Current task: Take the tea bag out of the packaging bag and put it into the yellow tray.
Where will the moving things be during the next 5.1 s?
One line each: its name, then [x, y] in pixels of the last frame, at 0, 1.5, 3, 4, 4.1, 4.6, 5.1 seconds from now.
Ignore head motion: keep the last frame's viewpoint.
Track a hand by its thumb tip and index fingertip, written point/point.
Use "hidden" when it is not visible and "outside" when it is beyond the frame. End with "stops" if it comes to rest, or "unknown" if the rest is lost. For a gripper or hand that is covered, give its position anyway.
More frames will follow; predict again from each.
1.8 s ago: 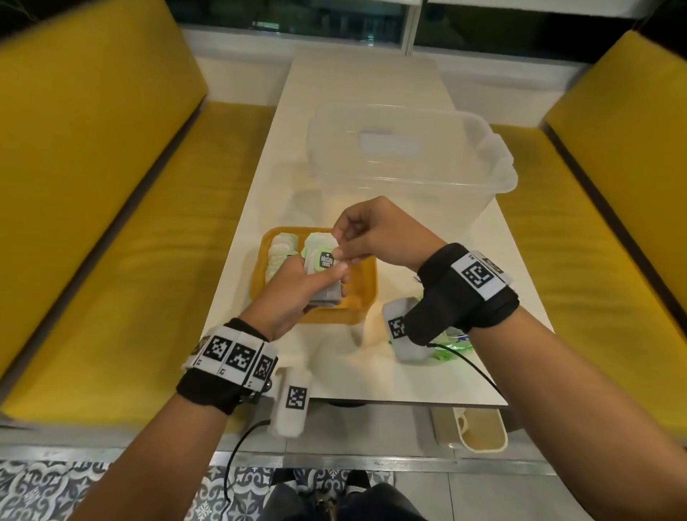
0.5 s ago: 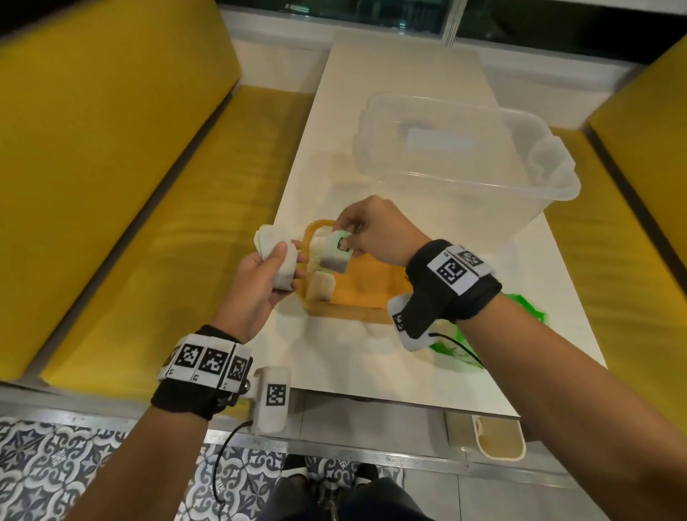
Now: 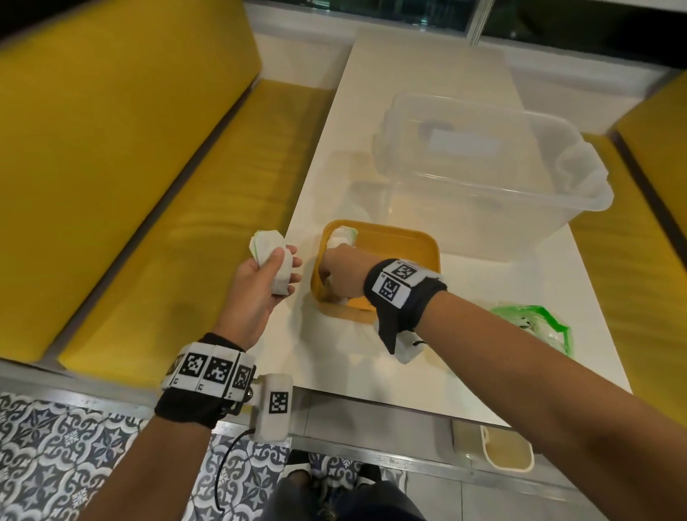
bunch of white tea bags: [272, 259] [297, 273] [282, 260] [278, 257] [279, 255] [282, 253] [339, 255]
left hand: [281, 247]/[296, 247] [309, 267]/[318, 272] [294, 253]/[305, 255] [290, 249]/[300, 253] [292, 249]/[302, 253] [293, 248]/[305, 250] [352, 238]/[362, 242]
right hand: [329, 287]/[326, 280] [351, 286]/[366, 275] [325, 259]/[321, 264] [360, 270]/[361, 273] [360, 262]/[363, 264] [348, 261]/[343, 266] [355, 259]/[355, 243]

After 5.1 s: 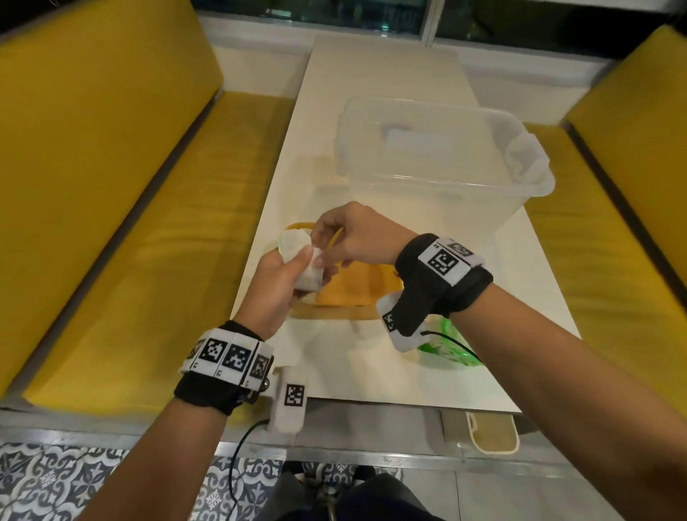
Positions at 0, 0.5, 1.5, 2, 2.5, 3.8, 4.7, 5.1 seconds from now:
bunch of white tea bags: [301, 259] [311, 247] [268, 244] [291, 242] [279, 245] [261, 242] [340, 239] [340, 244]
white tea bag: hidden hidden hidden hidden [329, 239] [341, 255] stops
left hand: [311, 241]/[323, 245] [315, 241]/[327, 236] [274, 234]/[285, 235] [306, 239]/[306, 231] [290, 242]/[304, 242] [276, 240]/[291, 242] [297, 252]/[305, 245] [281, 257]/[289, 252]
right hand: [315, 262]/[315, 246] [347, 241]/[345, 233] [352, 234]/[348, 228] [299, 235]/[294, 230] [334, 232]/[334, 226] [352, 229]/[349, 229] [347, 227]/[343, 230] [344, 228]/[340, 235]

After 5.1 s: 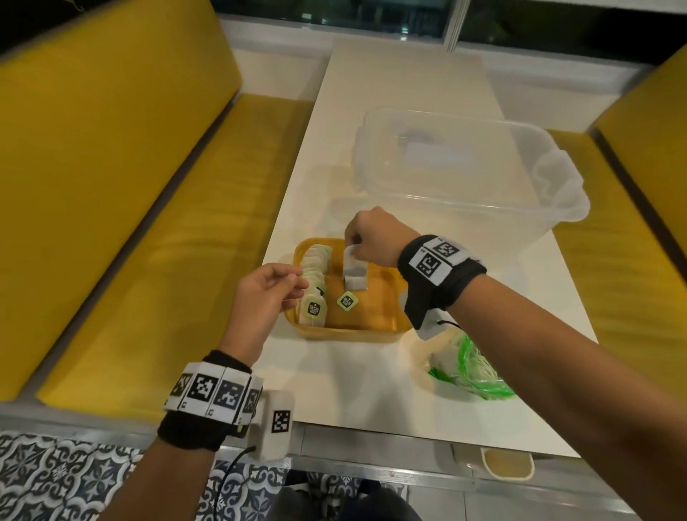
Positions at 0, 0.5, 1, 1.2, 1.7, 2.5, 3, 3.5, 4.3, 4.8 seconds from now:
bunch of white tea bags: [354, 263] [357, 277] [362, 281] [362, 281] [362, 281] hidden hidden hidden hidden hidden
bunch of white tea bags: hidden hidden hidden hidden [534, 356] [443, 315] [359, 299] [295, 283] [294, 281] [287, 279]
white tea bag: hidden hidden hidden hidden hidden hidden [370, 291] [367, 285] [352, 290] [349, 290]
green and clear packaging bag: [470, 367] [470, 367] [470, 367] [470, 367] [499, 359] [470, 370] stops
left hand: [292, 277]/[301, 272] [288, 280]/[297, 276] [422, 319]/[426, 312] [478, 368]/[472, 331] [496, 379]/[477, 322] [428, 289]/[453, 302] [356, 279]/[370, 275] [297, 273]/[313, 267] [298, 269]/[312, 265] [290, 269]/[304, 264]
right hand: [358, 246]/[354, 253] [365, 261]/[359, 264] [473, 274]/[480, 277] [507, 348]/[515, 345] [530, 333]/[516, 332] [434, 293]/[436, 280] [369, 279]/[368, 268] [372, 268]/[369, 269] [366, 264]/[367, 255] [362, 273]/[362, 265]

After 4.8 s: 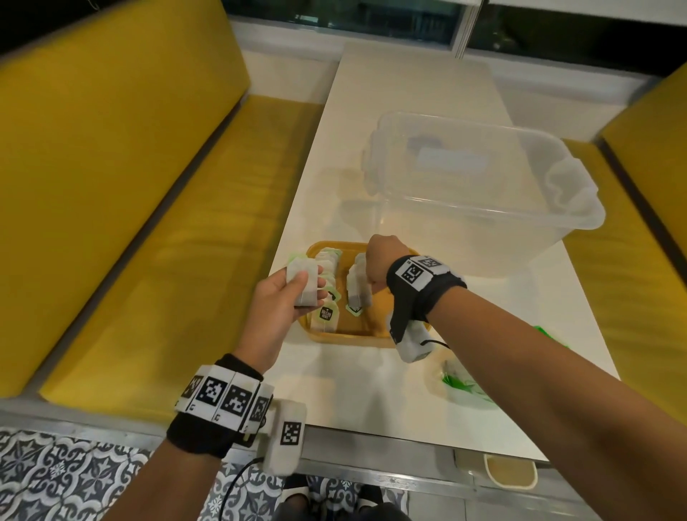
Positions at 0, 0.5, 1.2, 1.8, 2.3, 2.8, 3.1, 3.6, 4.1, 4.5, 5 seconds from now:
bunch of white tea bags: [304, 280] [315, 280] [298, 270] [310, 278] [342, 276] [362, 304] stops
white tea bag: hidden hidden [360, 280] [363, 297] [366, 305] hidden hidden hidden hidden hidden hidden
green and clear packaging bag: [468, 376] [468, 376] [468, 376] [468, 376] [468, 376] [468, 376] [468, 376] [468, 376] [501, 363] [509, 370] [502, 366]
left hand: [305, 271]/[319, 266] [313, 273]/[330, 268] [296, 263]/[316, 260] [311, 271]/[320, 264] [347, 282]/[346, 262] [305, 302]/[319, 297] [331, 309]/[346, 306] [422, 343]/[438, 343] [494, 377]/[500, 335] [481, 360]/[500, 351] [473, 354]/[482, 330]
right hand: [373, 277]/[373, 268] [346, 241]/[350, 244] [362, 267]/[361, 258] [364, 270]/[361, 271] [348, 274]/[348, 269] [370, 293]/[364, 291] [390, 272]/[383, 271] [524, 351]/[527, 346] [496, 384]/[511, 389] [485, 371]/[516, 388] [502, 360]/[488, 347]

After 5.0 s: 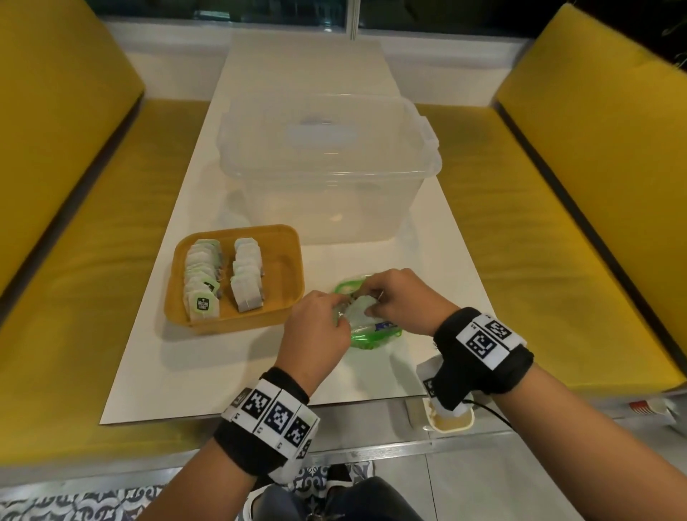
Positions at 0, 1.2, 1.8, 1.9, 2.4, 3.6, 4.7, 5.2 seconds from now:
bunch of white tea bags: [361, 312] [243, 302] [173, 295] [166, 294] [133, 290] [187, 318] [175, 310] [155, 300]
white tea bag: hidden hidden [172, 288] [165, 284] [197, 264] hidden [223, 276] [228, 277]
green and clear packaging bag: [367, 317] [311, 327] stops
left hand: [339, 312]/[349, 289] [247, 298]/[263, 286] [183, 292]/[193, 270] [176, 286]/[188, 269] [153, 277]/[162, 279] [201, 320]/[202, 306] [190, 305]/[192, 307] [173, 296]/[176, 292]
right hand: [369, 311]/[357, 303] [238, 275]/[226, 271] [193, 268]/[189, 262] [190, 260]/[186, 259] [228, 243]/[213, 244] [236, 302]/[242, 310] [247, 289]/[254, 286] [248, 280]/[256, 263]

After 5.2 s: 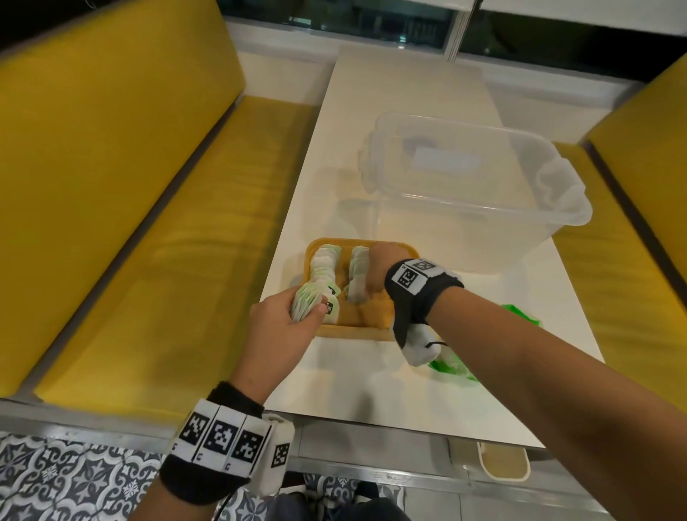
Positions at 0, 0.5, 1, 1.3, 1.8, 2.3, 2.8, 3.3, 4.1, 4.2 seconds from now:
bunch of white tea bags: [307, 301] [296, 301] [295, 302] [292, 296] [347, 291] [331, 287] [285, 286] [278, 285] [277, 283] [273, 283]
white tea bag: hidden hidden hidden hidden hidden [359, 276] [352, 288] [350, 297] stops
left hand: [326, 300]/[323, 296] [316, 298]/[313, 294] [316, 300]/[316, 300] [311, 284]/[314, 285] [332, 254]/[370, 270] [340, 266]/[356, 273] [295, 282]/[307, 274] [289, 283]/[301, 272] [285, 278]/[299, 270] [281, 278]/[295, 270]
right hand: [365, 291]/[371, 276] [356, 301]/[361, 277] [353, 281]/[363, 273] [354, 250]/[355, 243] [343, 293]/[346, 268] [370, 261]/[366, 262] [362, 278]/[358, 278] [363, 281]/[359, 282] [344, 268]/[339, 269] [344, 268]/[341, 269]

